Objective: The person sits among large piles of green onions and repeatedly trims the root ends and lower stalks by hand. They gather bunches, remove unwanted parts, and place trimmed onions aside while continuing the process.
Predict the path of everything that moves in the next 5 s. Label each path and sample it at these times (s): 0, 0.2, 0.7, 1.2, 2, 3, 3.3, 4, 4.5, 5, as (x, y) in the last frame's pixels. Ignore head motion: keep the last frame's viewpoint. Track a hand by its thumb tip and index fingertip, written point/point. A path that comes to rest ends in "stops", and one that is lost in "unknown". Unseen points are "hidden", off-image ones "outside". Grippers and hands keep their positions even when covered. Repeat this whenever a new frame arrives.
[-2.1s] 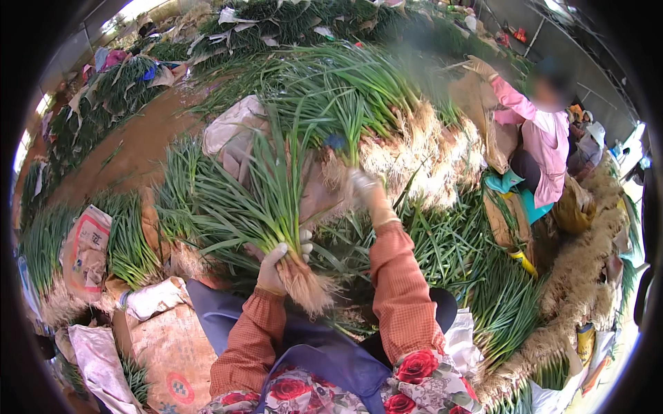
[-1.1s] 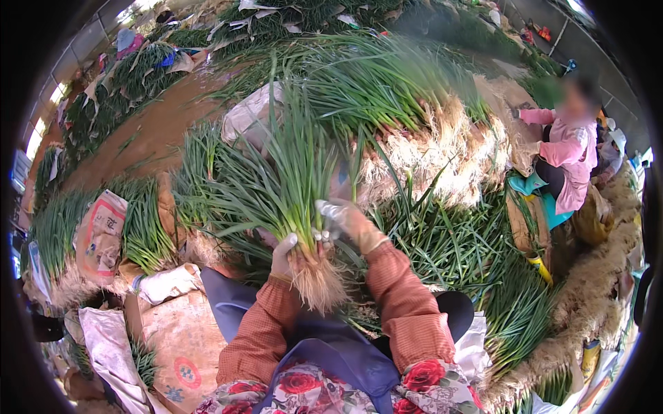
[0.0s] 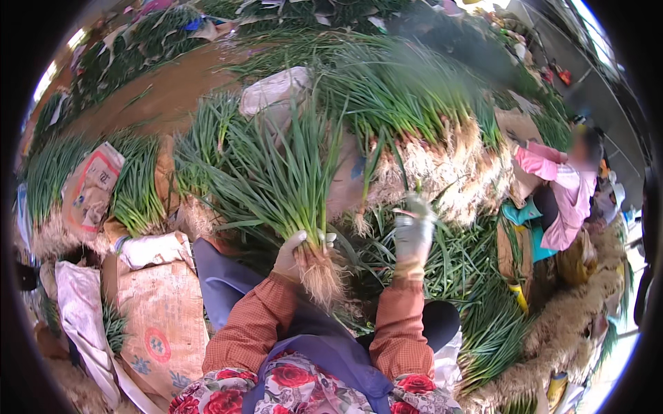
large bunch of green onions: (296, 202) (313, 202) (301, 199) (266, 167) (285, 182) (293, 174) (291, 179) (295, 184) (304, 190) (298, 196)
left hand: (302, 233)/(325, 229) (301, 231)/(326, 221) (298, 228)/(316, 220) (265, 207)/(295, 187) (289, 207)/(317, 202) (288, 203)/(313, 195) (285, 208)/(307, 197) (296, 211)/(321, 203) (300, 224)/(321, 215) (299, 227)/(322, 217)
right hand: (420, 206)/(407, 198) (365, 201)/(354, 203) (372, 229)/(366, 230) (403, 146)/(412, 142) (334, 198)/(331, 204) (352, 206)/(359, 199) (376, 200)/(379, 200) (344, 234)/(343, 233) (342, 202)/(330, 204) (371, 202)/(353, 209)

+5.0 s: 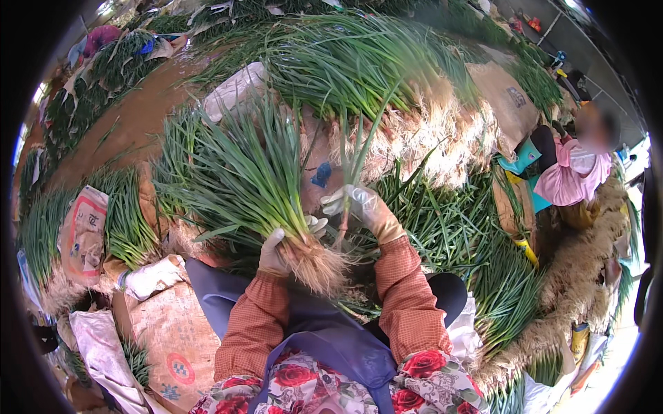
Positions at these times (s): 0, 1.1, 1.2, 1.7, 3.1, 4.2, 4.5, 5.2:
large bunch of green onions: (269, 197) (231, 183) (245, 182) (269, 186) (227, 223) (225, 225) (226, 228) (207, 241)
left hand: (277, 228)/(300, 212) (252, 213)/(271, 193) (257, 213)/(274, 194) (274, 215)/(290, 200) (247, 276)/(270, 249) (279, 299)/(279, 280) (276, 306)/(276, 286) (245, 299)/(250, 266)
right hand: (346, 185)/(330, 196) (351, 150)/(344, 148) (344, 170)/(341, 165) (337, 209)/(331, 213) (285, 219)/(283, 216) (261, 115)/(255, 106) (257, 118)/(258, 115) (416, 209)/(417, 202)

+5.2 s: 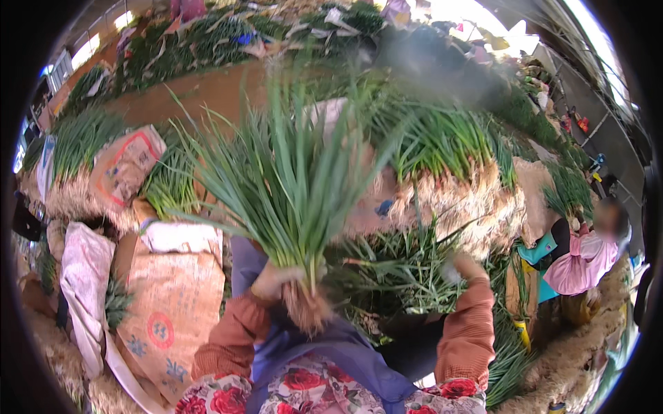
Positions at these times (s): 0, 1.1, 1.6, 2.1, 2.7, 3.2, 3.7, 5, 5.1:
large bunch of green onions: (292, 212) (158, 304) (175, 308) (184, 301) (178, 302) stops
small bunch of green onions: hidden hidden hidden hidden (343, 204) (376, 220) (391, 211) (359, 188) (366, 185)
left hand: (298, 274)/(309, 251) (177, 307)/(179, 305) (192, 314)/(195, 318) (181, 306)/(177, 315) (358, 221)/(361, 212) (377, 234)/(384, 242) (392, 213)/(405, 211) (367, 206)/(362, 201) (372, 205)/(364, 201)
right hand: (443, 256)/(445, 252) (380, 275)/(375, 272) (406, 273)/(406, 268) (407, 201)/(411, 198) (343, 258)/(352, 245) (371, 248)/(361, 246) (392, 244)/(391, 232) (369, 235)/(373, 225) (363, 229)/(366, 224)

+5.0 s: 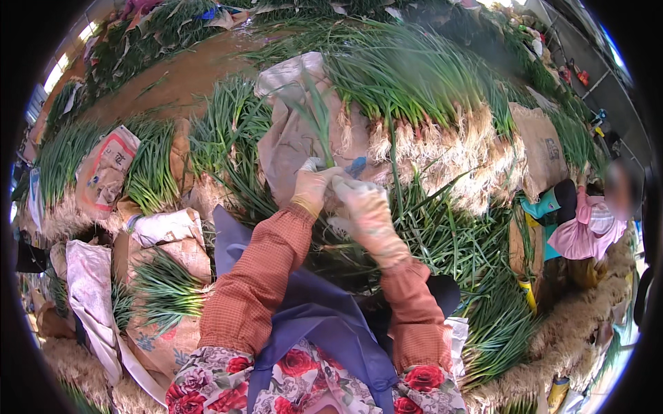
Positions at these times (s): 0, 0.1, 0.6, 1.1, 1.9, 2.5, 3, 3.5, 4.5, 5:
small bunch of green onions: (325, 150) (335, 146) (327, 178) (285, 149) (295, 138) (291, 181) (299, 152) (311, 167) (302, 170) (231, 116)
left hand: (339, 169)/(333, 164) (345, 167)/(335, 163) (341, 191)/(348, 184) (302, 159)/(307, 148) (316, 153)/(313, 148) (306, 194)/(308, 189) (320, 167)/(322, 159) (322, 188)/(322, 181) (313, 185)/(316, 177) (250, 135)/(252, 115)
right hand: (340, 203)/(343, 192) (336, 196)/(339, 189) (366, 187)/(360, 184) (407, 150)/(401, 130) (345, 176)/(351, 159) (376, 173)/(371, 165) (387, 186)/(377, 182) (337, 193)/(336, 197) (373, 192)/(371, 184) (359, 212)/(352, 211)

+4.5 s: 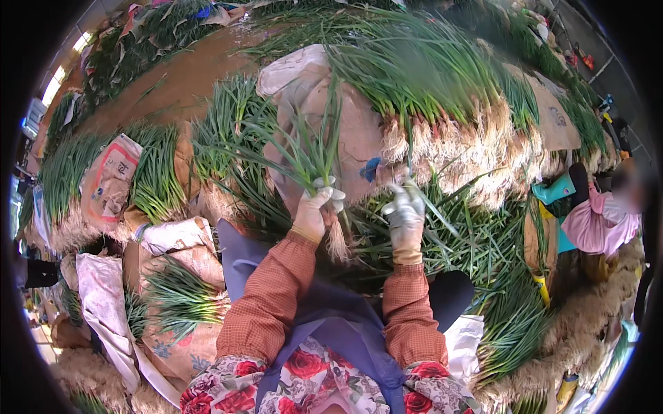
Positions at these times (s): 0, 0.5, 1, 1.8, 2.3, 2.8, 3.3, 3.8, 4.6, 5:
small bunch of green onions: (315, 174) (233, 124) (287, 149) (326, 189) (341, 194) (299, 137) (318, 149) (310, 162) (307, 167) (307, 159)
left hand: (327, 189)/(330, 181) (255, 145)/(256, 121) (312, 165)/(319, 146) (342, 225)/(347, 214) (349, 222)/(359, 222) (316, 151)/(330, 138) (348, 165)/(349, 157) (328, 176)/(335, 164) (332, 175)/(338, 170) (342, 176)/(343, 165)
right hand: (392, 197)/(389, 188) (376, 215)/(368, 214) (399, 220)/(394, 208) (396, 192)/(392, 181) (407, 128)/(408, 129) (445, 135)/(452, 137) (378, 179)/(385, 178) (374, 173)/(373, 165) (346, 193)/(345, 191) (361, 189)/(366, 191)

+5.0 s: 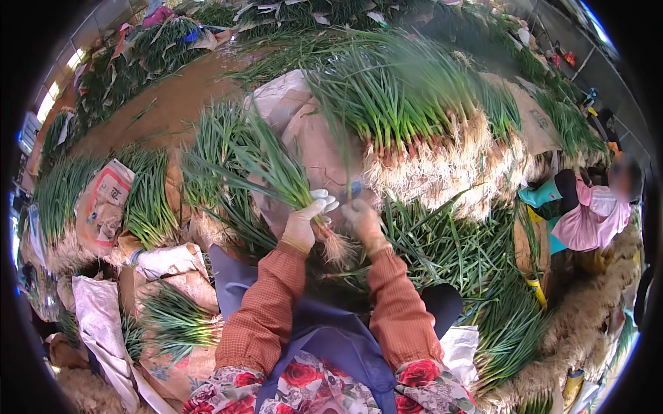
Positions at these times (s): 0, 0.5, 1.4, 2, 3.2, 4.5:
small bunch of green onions: (290, 186) (311, 194) (314, 195) (268, 163) (302, 169) (303, 196)
left hand: (323, 201)/(325, 190) (337, 218)/(338, 215) (336, 205)/(340, 196) (301, 169)/(300, 157) (333, 185)/(340, 179) (327, 226)/(331, 213)
right hand: (344, 212)/(350, 213) (338, 200)/(339, 195) (354, 227)/(354, 225) (399, 165)/(403, 165) (405, 155)/(407, 156) (336, 208)/(340, 209)

